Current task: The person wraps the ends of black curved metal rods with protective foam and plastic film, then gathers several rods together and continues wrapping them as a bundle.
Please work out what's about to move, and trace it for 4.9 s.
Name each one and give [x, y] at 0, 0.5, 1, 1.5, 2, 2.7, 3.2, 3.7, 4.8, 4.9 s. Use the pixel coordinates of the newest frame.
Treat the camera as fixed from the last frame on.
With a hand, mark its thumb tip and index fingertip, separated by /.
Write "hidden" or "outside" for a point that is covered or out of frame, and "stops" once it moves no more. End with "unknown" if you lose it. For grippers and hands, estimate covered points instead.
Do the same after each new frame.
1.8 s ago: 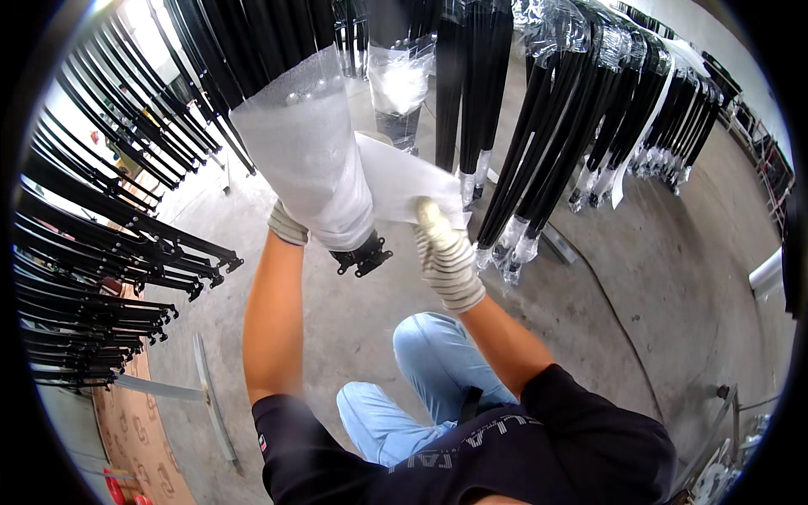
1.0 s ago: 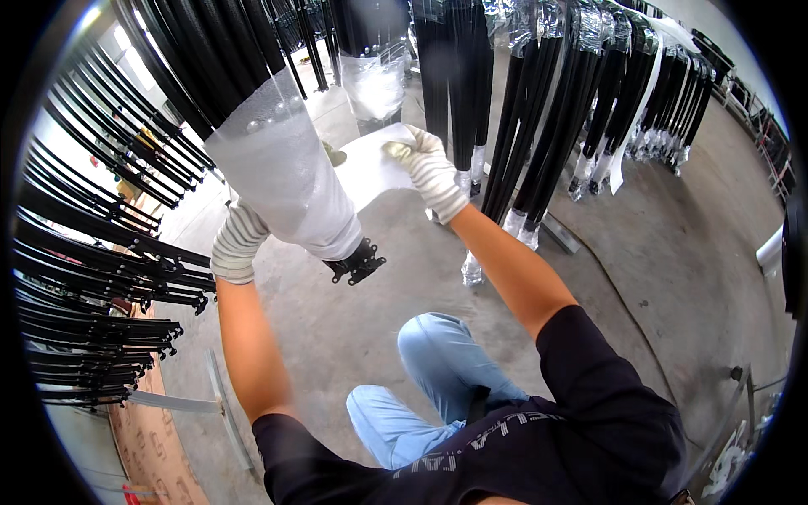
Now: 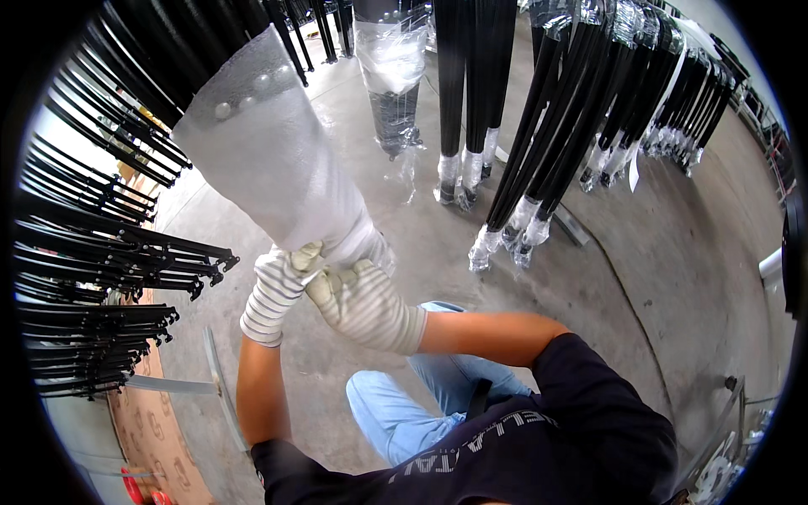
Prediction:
white foam wrapping sheet: [288, 170] [267, 174] [256, 174] [288, 161] [292, 197] [332, 171] [327, 165] [356, 150] [332, 212] [323, 214]
bundle of black curved metal rods: [189, 50] [158, 49] [157, 62] [179, 34] [180, 16] [272, 5] outside outside outside outside
roll of clear stretch film: hidden hidden hidden hidden outside [553, 17] hidden hidden hidden hidden
left hand: [320, 263]/[315, 242] [322, 242]/[311, 229] [297, 234]/[289, 222] [312, 234]/[297, 224] [301, 243]/[298, 239] [320, 232]/[306, 219] [306, 229]/[279, 207] [326, 220]/[302, 199] [325, 230]/[292, 200] [320, 235]/[271, 196]
right hand: [331, 290]/[316, 269] [332, 291]/[321, 265] [360, 316]/[345, 300] [366, 267]/[364, 257] [570, 29]/[559, 12] [515, 29]/outside [331, 167]/[328, 134] [326, 143]/[315, 121] [270, 173]/[219, 149] [263, 177]/[224, 158]

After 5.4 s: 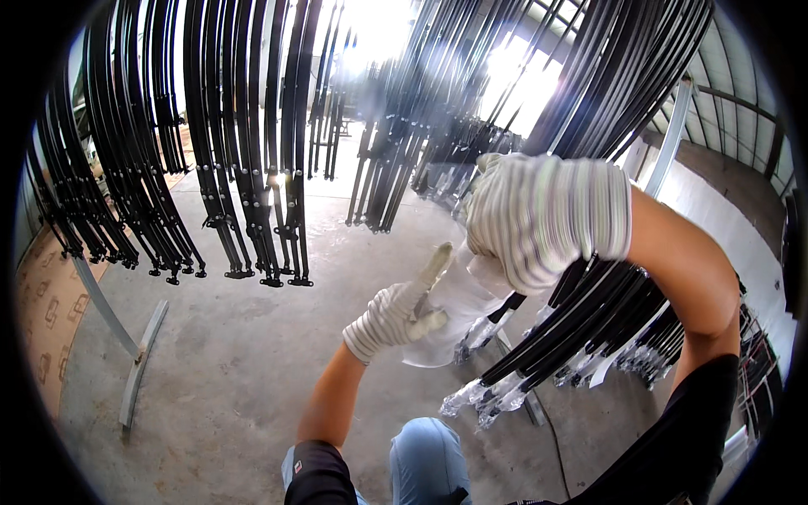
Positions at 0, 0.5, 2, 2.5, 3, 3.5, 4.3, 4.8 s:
white foam wrapping sheet: [454, 303] [459, 310] [426, 274] [419, 268] [421, 266] [437, 270] [433, 273] [469, 262]
bundle of black curved metal rods: [593, 88] [615, 84] [507, 126] [492, 111] [495, 116] [509, 127] [505, 109] [540, 97]
roll of clear stretch film: hidden hidden [537, 239] [518, 234] [633, 264] [504, 396] [515, 207] [548, 239]
left hand: [444, 316]/[441, 252] [445, 327]/[470, 256] [414, 327]/[432, 284] [413, 326]/[419, 286] [412, 317]/[425, 285] [424, 307]/[430, 271] [417, 308]/[419, 250] [436, 273]/[474, 222]
right hand: [487, 213]/[480, 229] [516, 254]/[497, 239] [519, 242]/[531, 207] [517, 242]/[507, 214] [631, 258]/[606, 222] [529, 415]/[505, 393] [523, 211]/[484, 173] [529, 239]/[535, 204]

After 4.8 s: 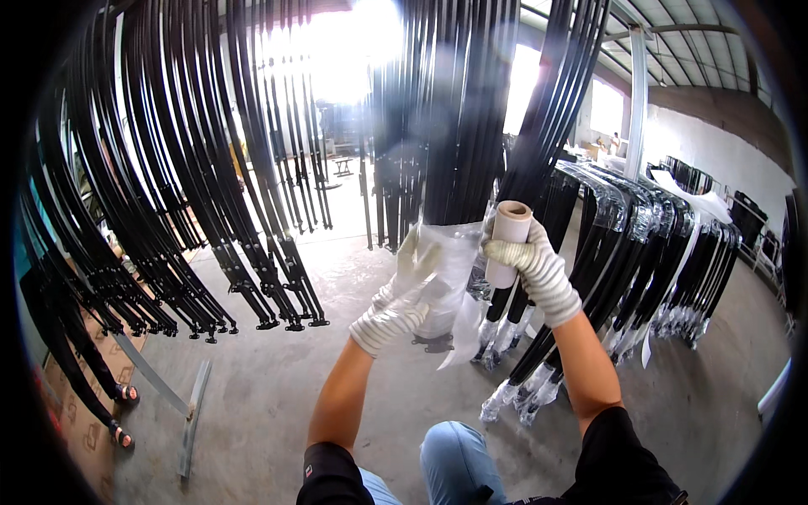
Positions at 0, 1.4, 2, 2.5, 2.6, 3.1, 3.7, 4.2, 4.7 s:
white foam wrapping sheet: [448, 278] [451, 343] [451, 343] [451, 343] [451, 297] [446, 298] [450, 299] [417, 301] [415, 295]
bundle of black curved metal rods: [467, 120] [481, 165] [481, 165] [481, 165] [462, 175] [463, 171] [451, 185] [447, 215] [454, 214]
roll of clear stretch film: [508, 242] [423, 236] [405, 243] [421, 252] [417, 255] [419, 253] [409, 241] [380, 240] [367, 225]
left hand: [427, 292]/[439, 245] [442, 297]/[429, 254] [393, 246]/[405, 224] [434, 272]/[406, 252] [430, 312]/[409, 290] [396, 314]/[398, 304] [488, 380]/[498, 367] [433, 385]/[408, 385] [422, 381]/[420, 374]
right hand: [489, 248]/[494, 214] [410, 255]/[444, 223] [462, 226]/[459, 215] [439, 243]/[422, 215] [436, 245]/[420, 216] [426, 253]/[412, 222] [419, 264]/[411, 226] [387, 260]/[389, 232] [383, 252]/[373, 233]

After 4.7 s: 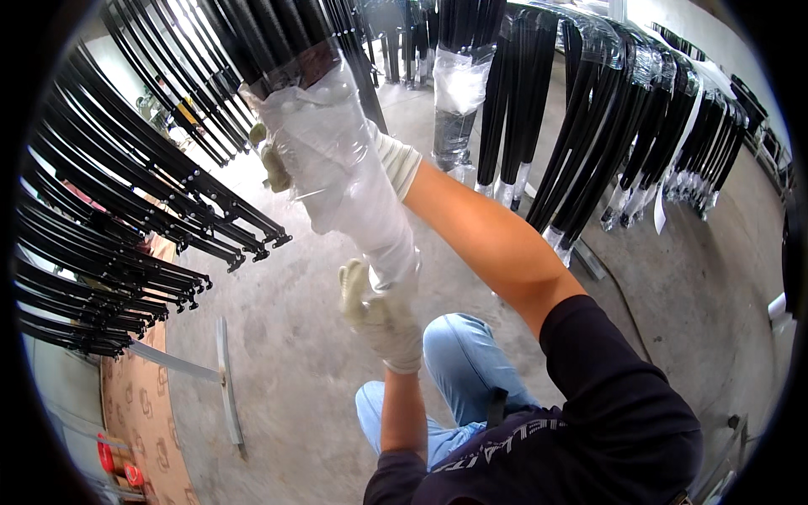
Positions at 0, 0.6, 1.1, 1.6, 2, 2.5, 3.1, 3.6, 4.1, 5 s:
white foam wrapping sheet: [347, 183] [353, 186] [367, 196] [373, 191] [397, 180] [395, 196] [286, 263] [245, 358] [244, 358] [244, 335]
bundle of black curved metal rods: [275, 44] [255, 16] outside outside outside outside hidden hidden hidden hidden
roll of clear stretch film: [263, 120] [261, 125] [256, 142] [274, 135] [290, 133] [284, 131] [281, 99] [250, 146] [213, 144] [254, 121]
left hand: [392, 287]/[389, 277] [384, 262]/[361, 241] [392, 268]/[368, 244] [410, 277]/[380, 244] [426, 276]/[394, 247] [426, 283]/[406, 260] [342, 304]/[346, 301] [332, 334]/[343, 334] [338, 335]/[352, 340] [336, 324]/[353, 325]
right hand: [291, 144]/[276, 125] [290, 127]/[270, 130] [283, 124]/[243, 147] [269, 127]/[234, 135] [265, 136]/[233, 134] [272, 139]/[242, 122] [302, 110]/[235, 63] [251, 160]/[221, 136] [220, 139]/[164, 146] [244, 138]/[216, 107]

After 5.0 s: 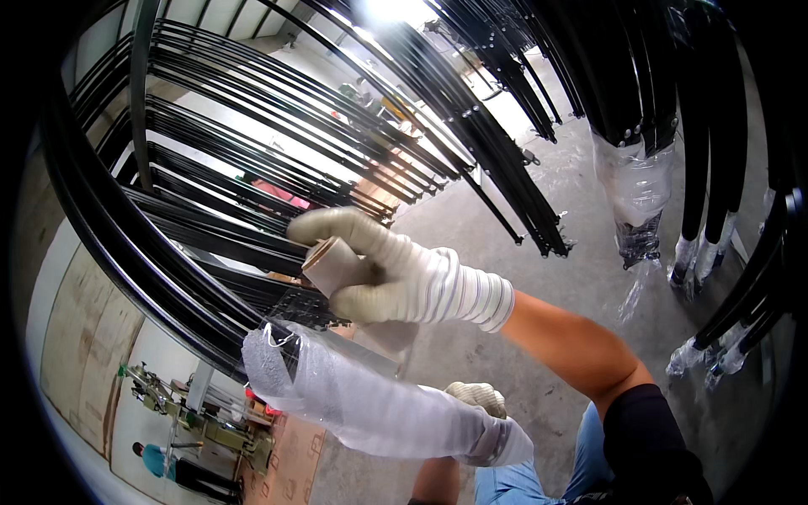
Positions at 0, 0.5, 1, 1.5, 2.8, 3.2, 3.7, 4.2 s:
white foam wrapping sheet: [372, 404] [380, 403] [426, 376] [441, 359] [544, 276] [572, 263] [528, 293] [504, 315]
bundle of black curved metal rods: [133, 259] [145, 267] [238, 248] [271, 226] [483, 43] [503, 41] [458, 79] [435, 130]
roll of clear stretch film: [353, 290] [358, 332] [386, 306] [424, 269] [474, 442] [500, 368] [514, 321] [480, 337]
left hand: [445, 422]/[462, 424] [419, 413]/[436, 408] [471, 390]/[479, 377] [496, 381]/[490, 364] [546, 375]/[543, 321] [567, 374]/[549, 336] [561, 362]/[543, 340] [549, 383]/[497, 354]
right hand: [342, 315]/[313, 285] [372, 367]/[355, 363] [366, 358]/[342, 328] [472, 261]/[361, 213] [472, 441]/[465, 409] [460, 406]/[456, 382] [442, 408]/[553, 302] [434, 418]/[532, 297]

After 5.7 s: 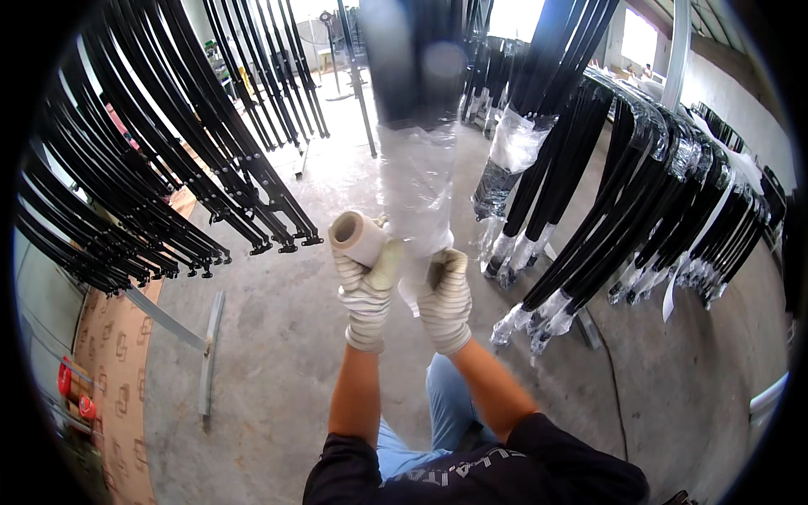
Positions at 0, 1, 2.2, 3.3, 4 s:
white foam wrapping sheet: [417, 202] [452, 212] [437, 201] [424, 209] [408, 198]
bundle of black curved metal rods: [414, 66] [455, 53] [440, 60] [423, 79] [389, 77]
roll of clear stretch film: [362, 241] [354, 231] [491, 232] [475, 337] [378, 296]
left hand: [394, 243]/[358, 220] [369, 220]/[367, 190] [398, 238]/[409, 217] [399, 269]/[398, 255] [359, 293]/[377, 269]
right hand: [420, 271]/[435, 254] [424, 267]/[445, 229] [421, 282]/[506, 210] [457, 354]/[470, 295] [364, 315]/[391, 260]

